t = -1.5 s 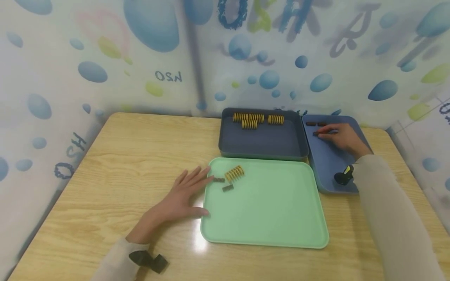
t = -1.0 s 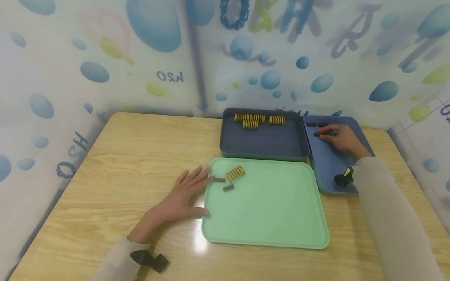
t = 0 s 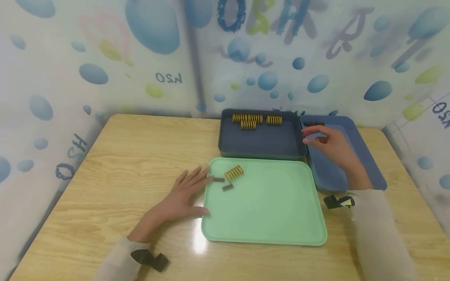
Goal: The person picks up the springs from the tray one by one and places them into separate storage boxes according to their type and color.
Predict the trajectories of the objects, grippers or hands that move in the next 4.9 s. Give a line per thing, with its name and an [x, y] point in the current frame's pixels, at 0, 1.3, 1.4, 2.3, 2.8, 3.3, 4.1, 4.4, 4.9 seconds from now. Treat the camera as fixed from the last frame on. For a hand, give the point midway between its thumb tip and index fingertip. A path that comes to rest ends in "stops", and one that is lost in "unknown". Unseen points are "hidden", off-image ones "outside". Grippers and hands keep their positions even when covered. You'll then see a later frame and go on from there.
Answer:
small brown spring: [228, 187] [228, 187] [228, 187] [228, 187] [227, 187] [228, 188] [231, 187] [238, 180] [262, 160]
right hand: [300, 136] [231, 183] [231, 183] [226, 186] [226, 187] [226, 189] [229, 187] [237, 179] [262, 159]

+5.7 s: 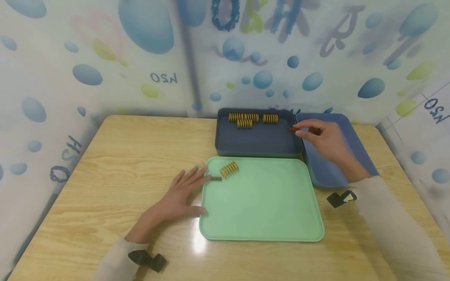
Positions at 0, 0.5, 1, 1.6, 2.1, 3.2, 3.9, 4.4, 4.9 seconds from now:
small brown spring: [293, 129] [306, 120] [309, 121] [307, 128] stops
right hand: [293, 130] [306, 120] [311, 121] [306, 129] [304, 130] [306, 116] [284, 131] [244, 159] [231, 168]

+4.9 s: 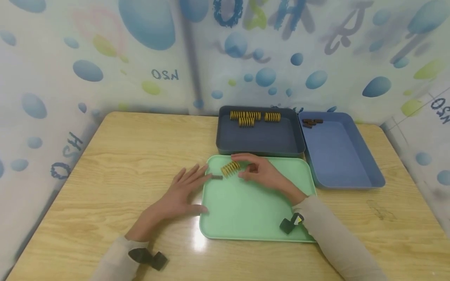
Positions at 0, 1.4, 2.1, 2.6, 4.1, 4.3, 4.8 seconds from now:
large yellow spring: [230, 168] [236, 173] [240, 164] [254, 146] [265, 127] [265, 126] [264, 123]
right hand: [232, 167] [233, 174] [239, 165] [253, 148] [262, 127] [262, 126] [263, 123]

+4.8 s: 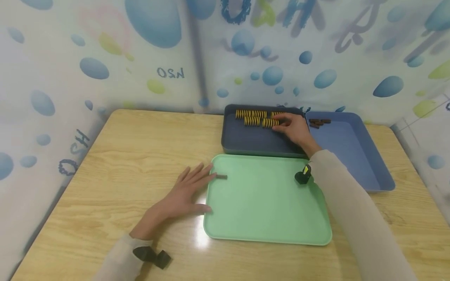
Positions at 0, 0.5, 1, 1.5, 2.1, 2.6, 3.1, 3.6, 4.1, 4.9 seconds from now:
small brown spring: [221, 176] [221, 176] [221, 176] [221, 176] [221, 176] [221, 176] [223, 177] [223, 178] [225, 178] [248, 159]
right hand: [269, 123] [268, 122] [257, 137] [235, 165] [222, 175] [219, 177] [219, 178] [220, 179] [221, 179] [248, 160]

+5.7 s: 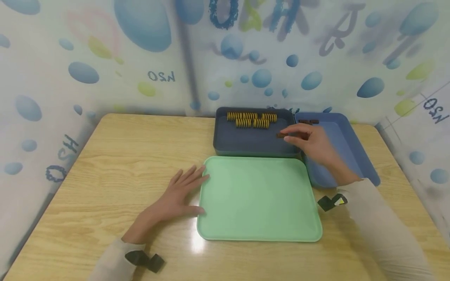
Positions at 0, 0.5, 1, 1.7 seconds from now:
small brown spring: [282, 135] [306, 122] [312, 120] [312, 128]
right hand: [281, 135] [306, 123] [312, 120] [312, 128]

